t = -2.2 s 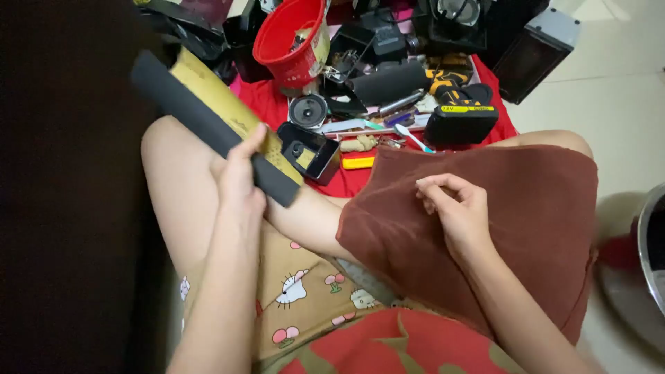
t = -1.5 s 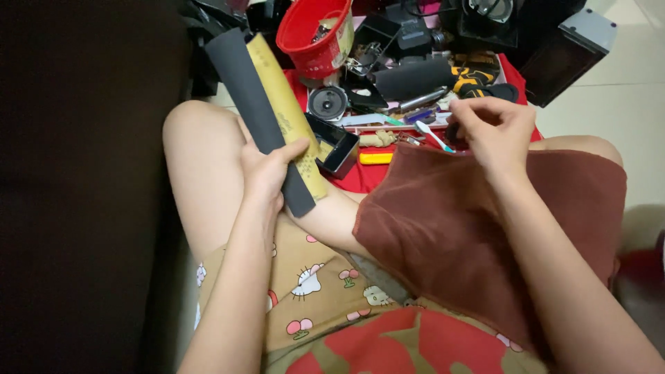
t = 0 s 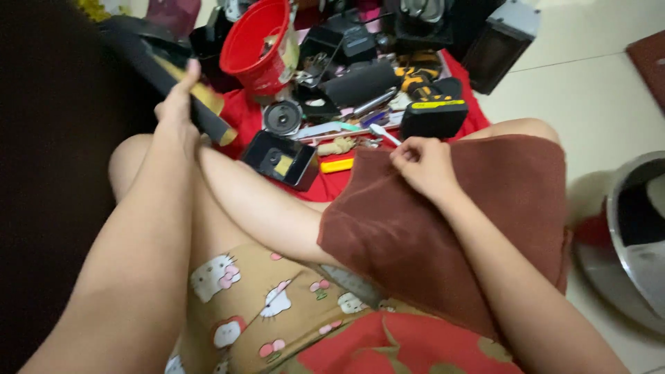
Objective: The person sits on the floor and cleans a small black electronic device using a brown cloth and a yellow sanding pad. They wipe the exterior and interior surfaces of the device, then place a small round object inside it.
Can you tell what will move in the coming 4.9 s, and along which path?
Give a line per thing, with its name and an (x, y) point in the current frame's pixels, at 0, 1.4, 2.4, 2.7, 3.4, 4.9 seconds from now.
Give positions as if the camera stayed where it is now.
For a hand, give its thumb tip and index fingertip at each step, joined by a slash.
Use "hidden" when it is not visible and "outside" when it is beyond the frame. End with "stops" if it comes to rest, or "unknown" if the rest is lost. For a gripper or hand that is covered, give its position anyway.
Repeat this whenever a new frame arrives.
small black plastic device casing: (281, 161) (281, 161) (281, 161) (284, 155) (315, 160) (316, 158)
small yellow and black sandpaper piece: (283, 165) hidden (340, 177) (358, 154) (346, 176) (336, 185)
left hand: (192, 65)/(192, 85) (279, 141)/(280, 141) (294, 147)/(300, 150) (258, 145)/(247, 135) (286, 143)/(280, 133) (291, 144)/(282, 133)
right hand: (398, 157)/(398, 161) (384, 165)/(381, 162) (348, 172)/(350, 175) (371, 145)/(370, 150) (349, 175)/(346, 175) (338, 188)/(338, 188)

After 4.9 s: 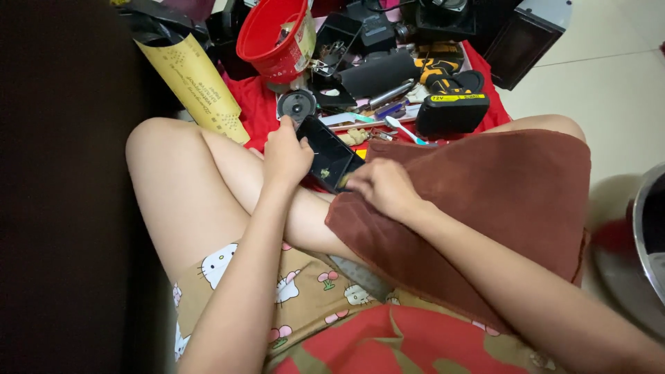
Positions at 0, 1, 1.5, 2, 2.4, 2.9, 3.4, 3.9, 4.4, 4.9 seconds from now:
small black plastic device casing: (328, 154) (335, 153) (337, 154) (340, 158) (351, 173) (351, 172) (352, 176) (355, 195) stops
small yellow and black sandpaper piece: (347, 182) (345, 187) (345, 186) (385, 130) (333, 152) (336, 155) (361, 137) (353, 162) (351, 162) (353, 173)
left hand: (303, 140)/(295, 128) (305, 134)/(311, 121) (310, 131)/(316, 117) (311, 143)/(313, 112) (352, 174)/(331, 125) (340, 192)/(343, 177) (310, 164)/(334, 166) (320, 166)/(346, 170) (323, 165)/(343, 170) (325, 169)/(343, 172)
right hand: (350, 185)/(349, 185) (348, 193)/(343, 192) (355, 196)/(348, 194) (398, 131)/(394, 135) (345, 160)/(341, 162) (355, 161)/(350, 169) (380, 148)/(373, 154) (367, 163)/(362, 172) (363, 164)/(361, 174) (350, 174)/(353, 188)

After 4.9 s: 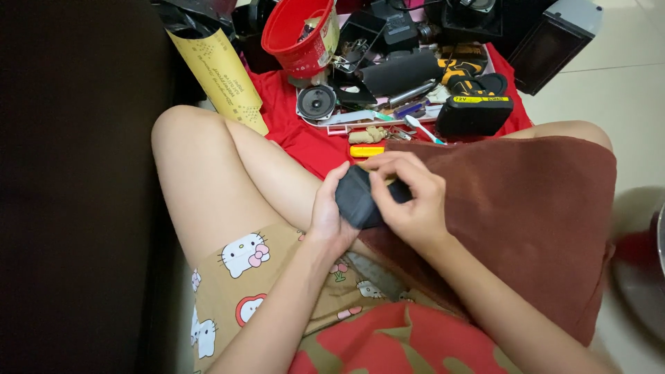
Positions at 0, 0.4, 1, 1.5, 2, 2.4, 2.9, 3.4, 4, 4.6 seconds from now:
small black plastic device casing: (368, 196) (369, 193) (370, 194) (413, 168) (302, 108) (253, 100) (261, 107) (283, 120) (265, 96) (288, 128)
small yellow and black sandpaper piece: (374, 171) (385, 167) (380, 169) (444, 155) (463, 167) stops
left hand: (344, 166)/(361, 170) (342, 163)/(363, 168) (347, 166)/(364, 170) (436, 148)/(419, 147) (304, 111)/(299, 103) (247, 105)/(247, 100) (261, 120)/(258, 116) (276, 129)/(274, 127) (260, 109)/(244, 106) (288, 141)/(286, 133)
right hand: (372, 172)/(374, 187) (383, 170)/(386, 181) (379, 174)/(386, 185) (453, 158)/(450, 168) (479, 165)/(478, 164) stops

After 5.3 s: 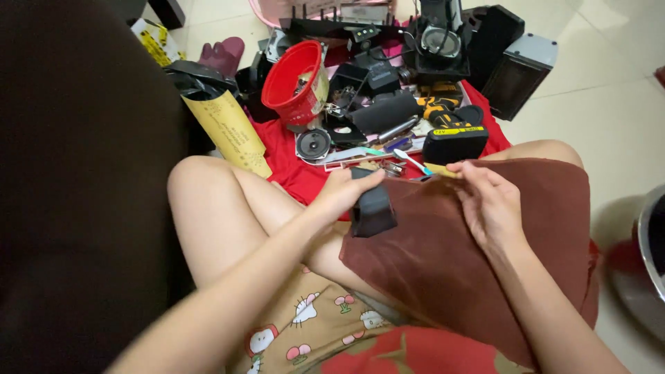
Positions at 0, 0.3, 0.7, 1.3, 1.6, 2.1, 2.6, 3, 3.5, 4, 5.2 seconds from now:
small black plastic device casing: (371, 204) (356, 198) (367, 201) stops
small yellow and black sandpaper piece: (442, 170) (411, 182) (409, 184) (397, 202) (387, 220) (393, 205) (389, 204) (392, 199) (391, 209) (398, 203) (398, 214)
left hand: (383, 174)/(377, 184) (330, 174)/(350, 194) (360, 196)/(365, 228) (363, 198)/(373, 234) (358, 197)/(368, 234) (363, 197)/(370, 235) (363, 195)/(368, 237) (362, 196)/(369, 237) (363, 194)/(361, 238) stops
right hand: (468, 164)/(461, 172) (422, 179)/(430, 168) (421, 180)/(426, 175) (406, 200)/(411, 188) (396, 216)/(399, 206) (401, 202)/(404, 193) (395, 206)/(399, 200) (400, 203)/(403, 192) (398, 209)/(399, 195) (409, 204)/(410, 190) (407, 210)/(406, 197)

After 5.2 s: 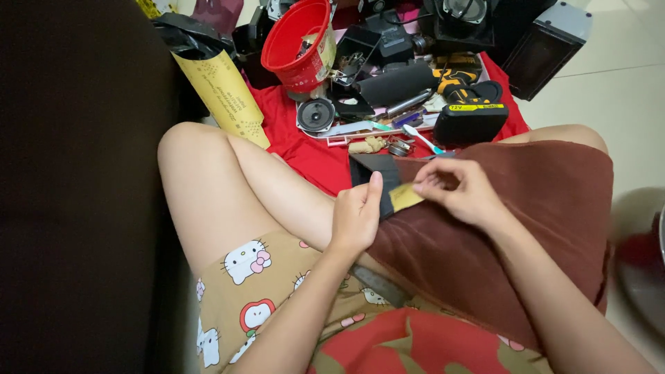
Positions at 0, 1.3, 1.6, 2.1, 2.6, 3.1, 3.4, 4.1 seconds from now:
small yellow and black sandpaper piece: (406, 196) (405, 197) (416, 182) (417, 178) (414, 177) (396, 210) (396, 210) (393, 220)
right hand: (417, 193)/(416, 180) (416, 194)/(416, 183) (431, 182)/(431, 171) (429, 175)/(431, 163) (424, 179)/(430, 165) (406, 206)/(403, 194) (409, 206)/(407, 195) (401, 217)/(398, 204)

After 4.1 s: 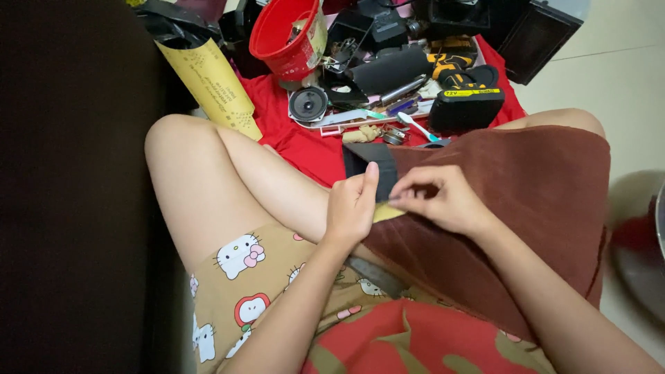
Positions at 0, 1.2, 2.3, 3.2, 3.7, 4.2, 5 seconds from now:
small black plastic device casing: (371, 172) (369, 177) hidden (459, 167) (499, 208) (465, 221) (388, 185)
small yellow and black sandpaper piece: (389, 212) (412, 139) (354, 140) stops
brown cloth: (487, 222) (487, 222) (480, 203) (539, 203) (561, 206) (547, 208) (517, 217)
left hand: (371, 167)/(366, 211) (392, 179)/(368, 215) (386, 196)/(386, 206) (520, 224)/(481, 216) (446, 146)/(423, 132) (426, 189)/(418, 146) (393, 171)/(392, 166)
right hand: (397, 209)/(393, 196) (423, 142)/(430, 139) (462, 183)/(452, 153) (509, 155)/(481, 154) (501, 166)/(481, 164) (508, 179)/(491, 174) (407, 210)/(410, 195)

